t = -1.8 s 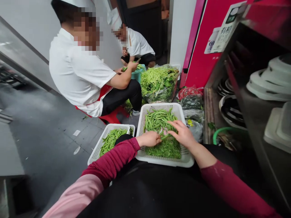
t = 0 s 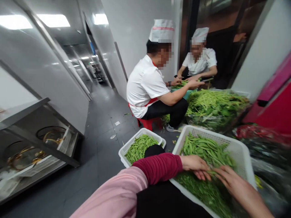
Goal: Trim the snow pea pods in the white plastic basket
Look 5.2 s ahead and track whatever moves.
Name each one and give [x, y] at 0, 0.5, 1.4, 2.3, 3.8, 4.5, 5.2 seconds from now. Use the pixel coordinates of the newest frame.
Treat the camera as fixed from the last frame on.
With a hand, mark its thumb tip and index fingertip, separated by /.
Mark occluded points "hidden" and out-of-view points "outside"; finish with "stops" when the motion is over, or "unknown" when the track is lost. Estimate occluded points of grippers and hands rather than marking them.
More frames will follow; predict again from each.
handful of snow pea pods: hidden hidden hidden [244, 172] [231, 169] [213, 171] [217, 171]
green snow pea pod: [211, 173] [211, 163] [209, 168] hidden hidden hidden hidden
green snow pea pod: hidden hidden hidden hidden [213, 165] [207, 167] hidden
left hand: [210, 171]/[208, 174] [212, 163]/[209, 166] [208, 170]/[201, 171] [201, 162]/[199, 160] [205, 168]/[202, 173] [204, 167]/[201, 170] [197, 155]/[198, 153]
right hand: [214, 173]/[209, 168] [215, 166]/[210, 163] [215, 169]/[211, 162] [239, 159]/[237, 159] [221, 164]/[218, 159] [208, 169]/[210, 174] unknown

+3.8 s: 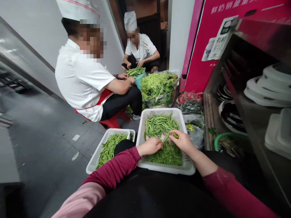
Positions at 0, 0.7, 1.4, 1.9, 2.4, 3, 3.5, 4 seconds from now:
handful of snow pea pods: [176, 136] [167, 143] [169, 142] [171, 141] [169, 147] [175, 134] [167, 142] [180, 133]
green snow pea pod: hidden hidden hidden [165, 141] [161, 148] [166, 139] [163, 145] hidden
left hand: [161, 145]/[161, 149] [161, 144]/[160, 148] [157, 136]/[158, 134] [165, 145]/[165, 145] [159, 152]/[160, 155] [165, 144]/[162, 151] [161, 138]/[159, 146] [159, 139]/[157, 139]
right hand: [169, 136]/[168, 132] [164, 144]/[166, 147] unknown

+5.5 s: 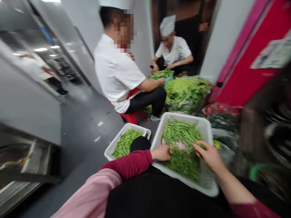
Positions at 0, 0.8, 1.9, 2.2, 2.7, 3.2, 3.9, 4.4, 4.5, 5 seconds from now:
handful of snow pea pods: [202, 147] [198, 147] [193, 146] [189, 149] [202, 148] [199, 159] [216, 173] [211, 171] [205, 165] [193, 155]
green snow pea pod: hidden hidden hidden [182, 146] [193, 148] [185, 157] hidden hidden hidden hidden
green snow pea pod: hidden hidden hidden hidden hidden hidden hidden hidden [180, 142] [183, 152]
left hand: [170, 161]/[173, 156] [179, 149]/[177, 154] [181, 137]/[179, 137] [183, 143]/[185, 147] [170, 153]/[170, 154] [175, 160]/[177, 164] [166, 154]/[172, 150] [177, 144]/[178, 142] [178, 145]/[179, 143] [183, 155]/[184, 155]
right hand: [193, 145]/[194, 146] [196, 140]/[197, 144] [188, 144]/[187, 143] [184, 147]/[181, 146] [192, 145]/[194, 145] [191, 155]/[190, 153] [211, 157]/[212, 160] [203, 159]/[205, 160] [197, 156]/[197, 155] [183, 152]/[184, 151]

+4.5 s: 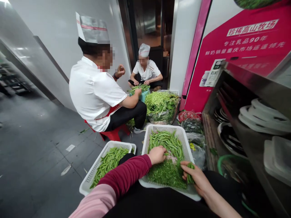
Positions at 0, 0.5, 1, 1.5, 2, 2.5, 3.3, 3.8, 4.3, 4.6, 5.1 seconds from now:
handful of snow pea pods: [190, 173] [179, 167] [178, 169] [182, 176] [189, 171] [177, 181] [199, 180] [185, 172] [177, 174] [178, 175] [177, 177]
green snow pea pod: [166, 154] [171, 166] [169, 166] [173, 174] [174, 172] [171, 176] hidden hidden hidden hidden hidden
green snow pea pod: hidden hidden hidden hidden hidden hidden hidden [160, 147] [171, 166] [173, 168] [167, 169]
left hand: [165, 158]/[165, 156] [171, 168]/[172, 168] [169, 168]/[170, 172] [164, 177]/[165, 178] [169, 177]/[172, 183] [169, 180]/[167, 184] [164, 151]/[165, 151] [162, 149]/[163, 148] [168, 172]/[173, 171] [170, 171]/[178, 168] [164, 159]/[167, 156]
right hand: [183, 166]/[182, 165] [171, 166]/[172, 164] [172, 169]/[172, 169] [174, 174]/[174, 175] [179, 168]/[180, 167] [172, 182]/[173, 185] [192, 167]/[193, 168] [179, 163]/[179, 160] [171, 164]/[169, 161] [174, 161]/[172, 162] [173, 166]/[170, 166]

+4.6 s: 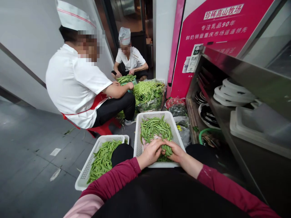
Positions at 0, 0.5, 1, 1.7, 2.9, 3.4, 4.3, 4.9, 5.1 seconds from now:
handful of snow pea pods: [167, 150] [167, 151] [169, 149] [168, 151] [166, 156] [177, 142] [166, 146] [174, 147] [177, 145]
green snow pea pod: [162, 146] [158, 147] [157, 146] [158, 147] [159, 156] hidden hidden hidden hidden
green snow pea pod: hidden hidden hidden hidden hidden hidden [160, 145] [167, 143] [168, 142]
left hand: [160, 149]/[167, 144] [154, 139]/[157, 136] [155, 138]/[155, 141] [161, 159]/[159, 158] [155, 159]/[153, 158] [156, 146]/[157, 150] [157, 145]/[158, 150] [150, 152]/[149, 154] [154, 148]/[152, 142]
right hand: [163, 140]/[162, 141] [162, 143]/[160, 144] [162, 143]/[162, 145] [161, 146]/[164, 147] [163, 163]/[163, 161] [175, 133]/[175, 135] [162, 148]/[162, 147] [169, 139]/[173, 138] [170, 137]/[173, 138]

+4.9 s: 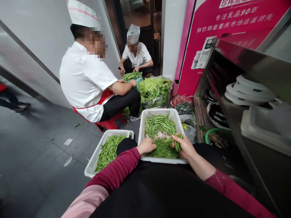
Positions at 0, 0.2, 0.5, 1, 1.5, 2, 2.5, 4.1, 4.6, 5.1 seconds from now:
handful of snow pea pods: [177, 144] [180, 142] [176, 144] [167, 147] [187, 136] [168, 149] [172, 149] hidden [115, 141] hidden
green snow pea pod: [170, 140] [172, 138] [166, 137] [161, 143] hidden hidden hidden hidden hidden hidden
green snow pea pod: hidden hidden hidden hidden [154, 147] [161, 139] [166, 144] hidden hidden hidden
left hand: [154, 147]/[152, 150] [158, 144]/[156, 138] [165, 138]/[164, 144] [161, 147]/[160, 152] [159, 133]/[159, 136] [159, 128]/[162, 129] [165, 147]/[165, 150] [162, 153]/[162, 150] [160, 158]/[162, 159] [155, 155]/[153, 156]
right hand: [173, 135]/[176, 136] [174, 134]/[177, 135] [170, 137]/[170, 135] [169, 148]/[164, 144] [181, 129]/[182, 132] [163, 143]/[165, 143] [167, 140]/[168, 142] unknown

